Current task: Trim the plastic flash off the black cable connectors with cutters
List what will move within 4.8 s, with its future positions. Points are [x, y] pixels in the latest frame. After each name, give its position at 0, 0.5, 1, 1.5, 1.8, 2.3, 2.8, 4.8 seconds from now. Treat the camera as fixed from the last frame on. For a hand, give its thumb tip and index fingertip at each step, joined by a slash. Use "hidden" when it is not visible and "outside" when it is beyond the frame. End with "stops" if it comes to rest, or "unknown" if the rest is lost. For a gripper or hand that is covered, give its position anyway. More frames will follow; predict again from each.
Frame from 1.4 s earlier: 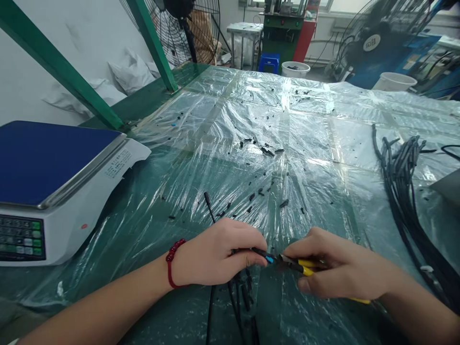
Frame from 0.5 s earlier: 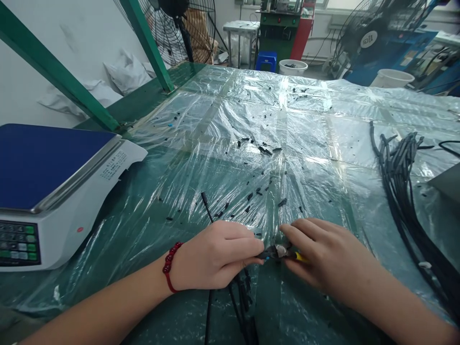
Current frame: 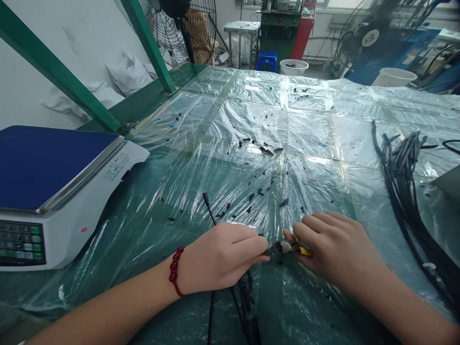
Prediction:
yellow-handled cutters: [296, 248] [295, 241] [296, 237] [296, 230] [297, 234] [294, 237] [293, 236] hidden
black cable with blue-tipped connector: [267, 252] [261, 241] [267, 256] [265, 249] [266, 249] [266, 247] [264, 242] hidden
left hand: [265, 257]/[264, 258] [264, 243]/[266, 247] [271, 259]/[273, 274] [276, 244]/[274, 250] [275, 249]/[274, 252] [275, 251]/[271, 258] [273, 246]/[268, 255] unknown
right hand: [291, 234]/[306, 246] [299, 227]/[300, 235] [300, 220]/[301, 228] [296, 228]/[295, 227] [294, 231]/[294, 230] [289, 235]/[288, 231] [281, 240]/[291, 234] unknown

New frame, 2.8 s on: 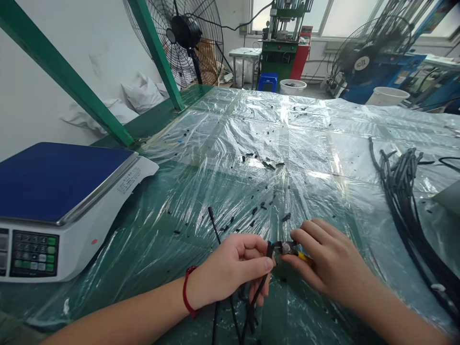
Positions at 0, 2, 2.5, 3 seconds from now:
black cable with blue-tipped connector: [269, 257] hidden hidden [267, 242]

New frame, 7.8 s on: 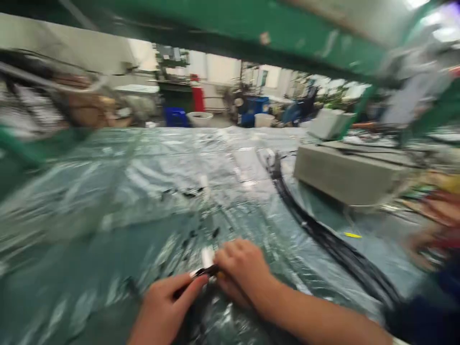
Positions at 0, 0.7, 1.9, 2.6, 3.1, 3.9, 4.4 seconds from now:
yellow-handled cutters: hidden hidden [209, 274] [211, 287] [207, 294] [202, 314] outside
black cable with blue-tipped connector: hidden [208, 280] [188, 291] [178, 313] [177, 314] [161, 325] outside
right hand: [217, 272]/[222, 269] [224, 270]/[224, 274] [225, 253]/[224, 273] [216, 271]/[219, 288] [219, 288]/[201, 268] [213, 294]/[206, 279] outside

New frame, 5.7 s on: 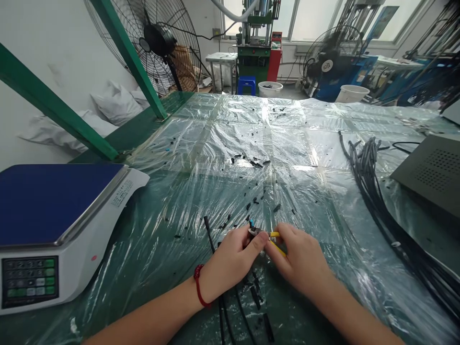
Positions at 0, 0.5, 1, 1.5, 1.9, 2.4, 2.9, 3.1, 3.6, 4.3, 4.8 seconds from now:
yellow-handled cutters: [272, 241] [275, 240] [283, 246] [285, 248] [284, 249] [286, 252] [291, 247] [284, 246] [271, 244] [281, 276] [280, 273]
black cable with blue-tipped connector: [251, 233] [251, 234] [257, 245] [260, 254] [258, 255] [260, 259] [266, 251] [262, 246] [255, 234] [261, 246] [259, 244]
left hand: [268, 235]/[254, 250] [271, 234]/[254, 254] [278, 249]/[256, 269] [267, 238]/[261, 276] [265, 232]/[253, 274] [267, 237]/[251, 281] [270, 259]/[275, 242] [260, 247]/[269, 242] [257, 233]/[264, 230] [265, 252]/[281, 231] [265, 250]/[275, 235]
right hand: [264, 240]/[281, 248] [266, 242]/[283, 241] [274, 246]/[287, 240] [274, 248]/[290, 242] [275, 249]/[288, 241] [275, 255]/[290, 244] [279, 252]/[296, 242] [272, 250]/[284, 241] [273, 255]/[270, 261] [279, 252]/[274, 308] [276, 245]/[276, 309]

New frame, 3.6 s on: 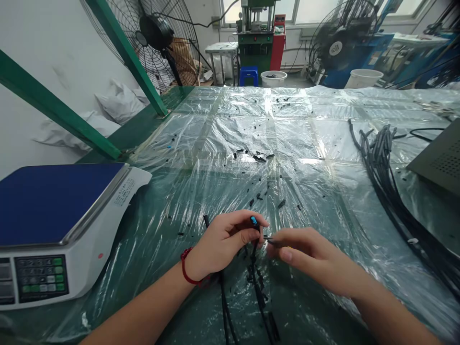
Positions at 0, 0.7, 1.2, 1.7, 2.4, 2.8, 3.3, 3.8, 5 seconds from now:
yellow-handled cutters: [274, 243] [285, 277] [284, 274] [272, 256] [278, 258] [278, 264] [286, 274] [280, 274] [280, 267]
black cable with blue-tipped connector: [257, 233] [263, 245] [261, 244] [259, 237] [265, 235] [261, 235] [262, 246] [261, 251] [262, 246]
left hand: [259, 232]/[267, 229] [267, 253]/[284, 230] [267, 251]/[278, 234] [263, 272]/[283, 245] [276, 275]/[287, 249] [266, 238]/[267, 238] [269, 257]/[258, 251] [265, 262]/[255, 256] [267, 252]/[256, 250]
right hand: [276, 255]/[273, 260] [282, 252]/[277, 311] [280, 244]/[280, 312] [265, 259]/[272, 295] [270, 258]/[273, 286] [273, 251]/[284, 298] [285, 258]/[285, 302] [274, 275]/[292, 326] [271, 267]/[270, 296]

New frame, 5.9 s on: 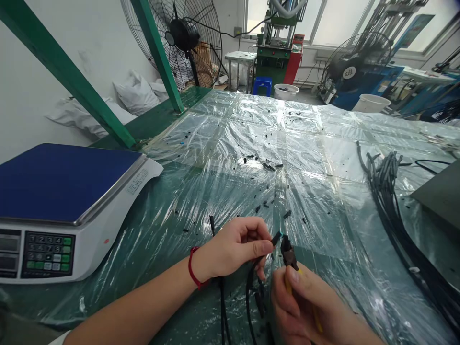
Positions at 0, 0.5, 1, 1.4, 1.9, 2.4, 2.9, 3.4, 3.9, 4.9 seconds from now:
left hand: [278, 244]/[266, 246] [279, 241]/[267, 245] [276, 242]/[267, 245] [278, 248]/[272, 250] [279, 257]/[269, 252] [279, 258]/[268, 254] [278, 249]/[268, 249] [274, 236]/[275, 229] [264, 238]/[271, 235] [263, 244]/[271, 242]
right hand: [286, 264]/[290, 308] [286, 262]/[285, 304] [288, 268]/[284, 311] [290, 273]/[287, 315] [296, 278]/[283, 305] [293, 272]/[295, 318] [299, 268]/[305, 310] [294, 259]/[283, 295] [289, 268]/[276, 316] [280, 277]/[282, 311]

